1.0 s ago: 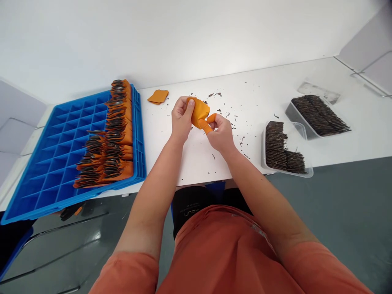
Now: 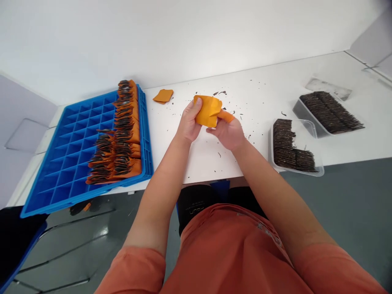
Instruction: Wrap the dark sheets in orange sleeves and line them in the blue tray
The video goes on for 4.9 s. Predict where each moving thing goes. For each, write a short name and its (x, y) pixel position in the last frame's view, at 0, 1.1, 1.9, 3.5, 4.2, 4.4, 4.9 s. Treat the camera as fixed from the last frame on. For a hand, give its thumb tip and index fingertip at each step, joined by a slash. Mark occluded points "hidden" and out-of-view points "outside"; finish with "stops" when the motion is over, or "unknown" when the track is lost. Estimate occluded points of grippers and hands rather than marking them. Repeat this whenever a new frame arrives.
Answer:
orange foil-lined sleeve: (208, 111) (220, 119) (220, 116) hidden (207, 115) stops
left hand: (201, 92)/(207, 105) (220, 106)/(217, 116) (214, 103)/(201, 120) (224, 134)/(218, 95) (215, 127)/(212, 110) (214, 123)/(209, 111) (221, 126)/(209, 116)
right hand: (214, 109)/(214, 117) (213, 117)/(217, 116) (212, 112)/(217, 113) unknown

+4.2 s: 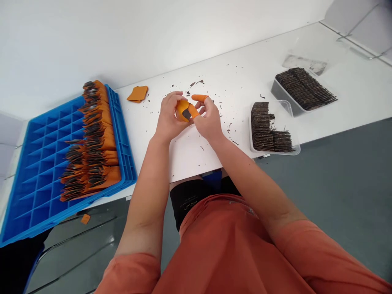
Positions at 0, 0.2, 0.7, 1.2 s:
right hand: (189, 107)/(192, 100) (192, 110)/(190, 102) (273, 111)/(266, 106) (277, 134)/(283, 125)

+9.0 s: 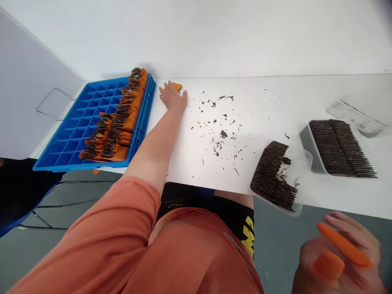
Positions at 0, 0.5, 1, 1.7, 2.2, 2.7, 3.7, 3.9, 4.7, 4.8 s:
stack of orange sleeves: (175, 87) (176, 87) (176, 90) (178, 98) (180, 107) (181, 104) (191, 103) (188, 104) (184, 106) (184, 106)
left hand: (186, 91)/(169, 82) (178, 87)/(176, 87) unknown

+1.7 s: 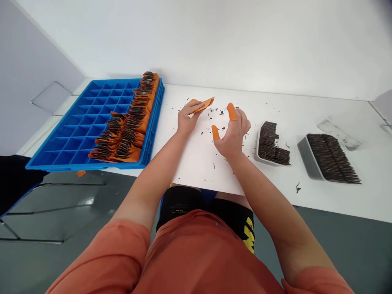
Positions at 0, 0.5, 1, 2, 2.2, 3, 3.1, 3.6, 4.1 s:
stack of orange sleeves: (202, 105) (199, 113) (200, 109) (203, 109) stops
orange foil-lined sleeve: hidden hidden hidden hidden hidden (223, 121) (225, 120) (231, 116) (224, 127)
left hand: (203, 110)/(205, 104) (201, 106)/(205, 103) (203, 114)/(208, 107) (209, 115)/(197, 103) (203, 102)/(197, 100) (230, 126)/(227, 109) (229, 126)/(226, 112) (204, 103)/(198, 92) (230, 136)/(230, 120)
right hand: (214, 126)/(225, 105) (216, 134)/(224, 116) (214, 137)/(218, 120) (212, 137)/(213, 122) (212, 137)/(217, 116) (226, 113)/(234, 126) (227, 114)/(232, 124) (233, 113)/(237, 122) (217, 117)/(231, 130)

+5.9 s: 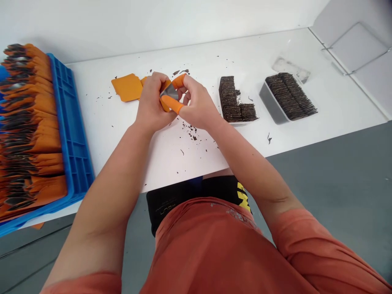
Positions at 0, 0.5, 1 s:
orange foil-lined sleeve: (168, 95) (173, 95) (179, 98)
right hand: (164, 102)/(173, 95) (254, 94)/(265, 88) (269, 91)/(264, 93)

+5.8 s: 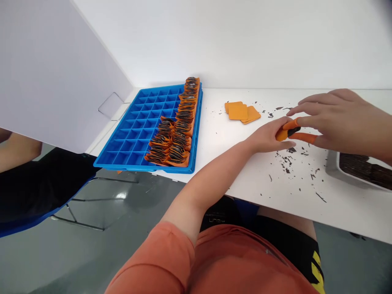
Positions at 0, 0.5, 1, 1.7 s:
orange foil-lined sleeve: (285, 132) (300, 117) (287, 121) (289, 128)
left hand: (297, 142)/(293, 130) (294, 134)/(292, 118) (304, 124)/(294, 129) (301, 127)/(290, 128)
right hand: (299, 132)/(287, 128) (327, 117)/(314, 109) (311, 115)/(307, 116) (304, 121)/(295, 125)

